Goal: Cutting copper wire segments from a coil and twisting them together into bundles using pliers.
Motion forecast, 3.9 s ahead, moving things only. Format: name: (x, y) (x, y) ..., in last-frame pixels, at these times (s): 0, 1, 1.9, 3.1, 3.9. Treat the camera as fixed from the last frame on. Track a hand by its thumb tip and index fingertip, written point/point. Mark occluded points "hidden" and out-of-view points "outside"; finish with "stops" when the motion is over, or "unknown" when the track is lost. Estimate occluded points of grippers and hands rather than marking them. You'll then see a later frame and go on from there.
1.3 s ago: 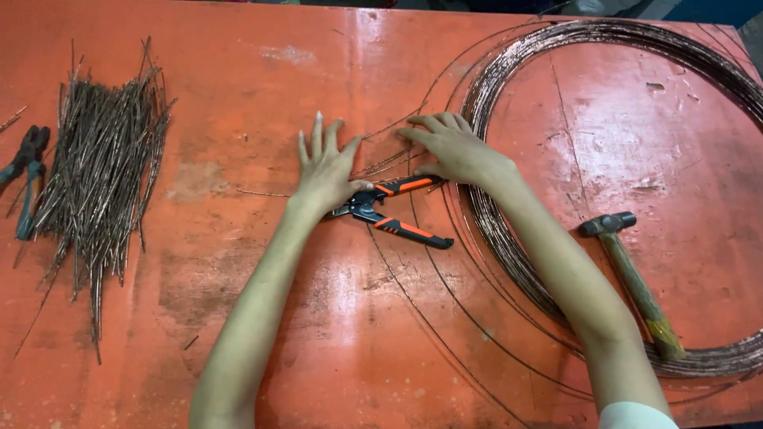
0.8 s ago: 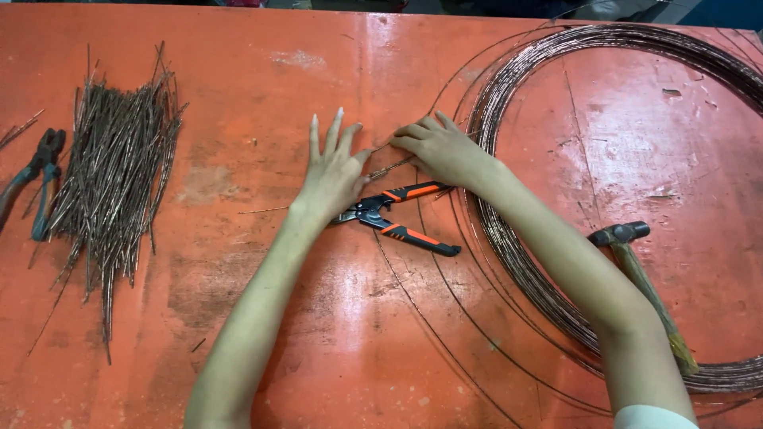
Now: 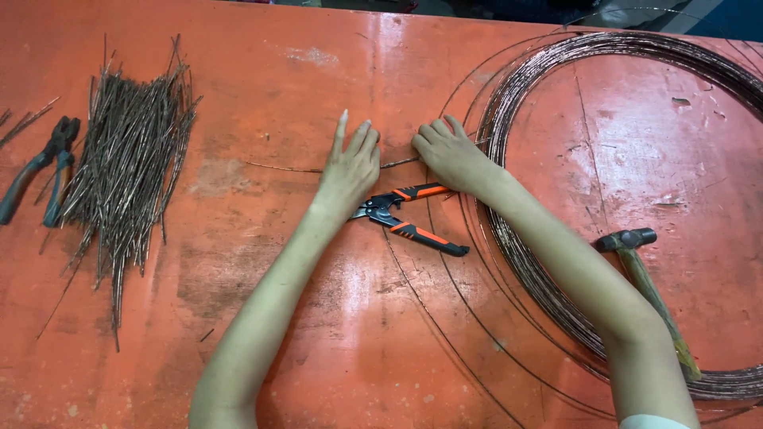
small bunch of cut copper wire segments: (389, 164) (382, 167) (382, 147) (348, 181) (355, 181)
left hand: (371, 158)/(373, 152) (371, 163)/(370, 159) (294, 190)/(289, 190) (301, 205)/(286, 194) (343, 190)/(339, 175)
right hand: (420, 158)/(424, 149) (393, 167)/(400, 165) (407, 148)/(410, 147) (366, 180)/(362, 169) (375, 181)/(377, 169)

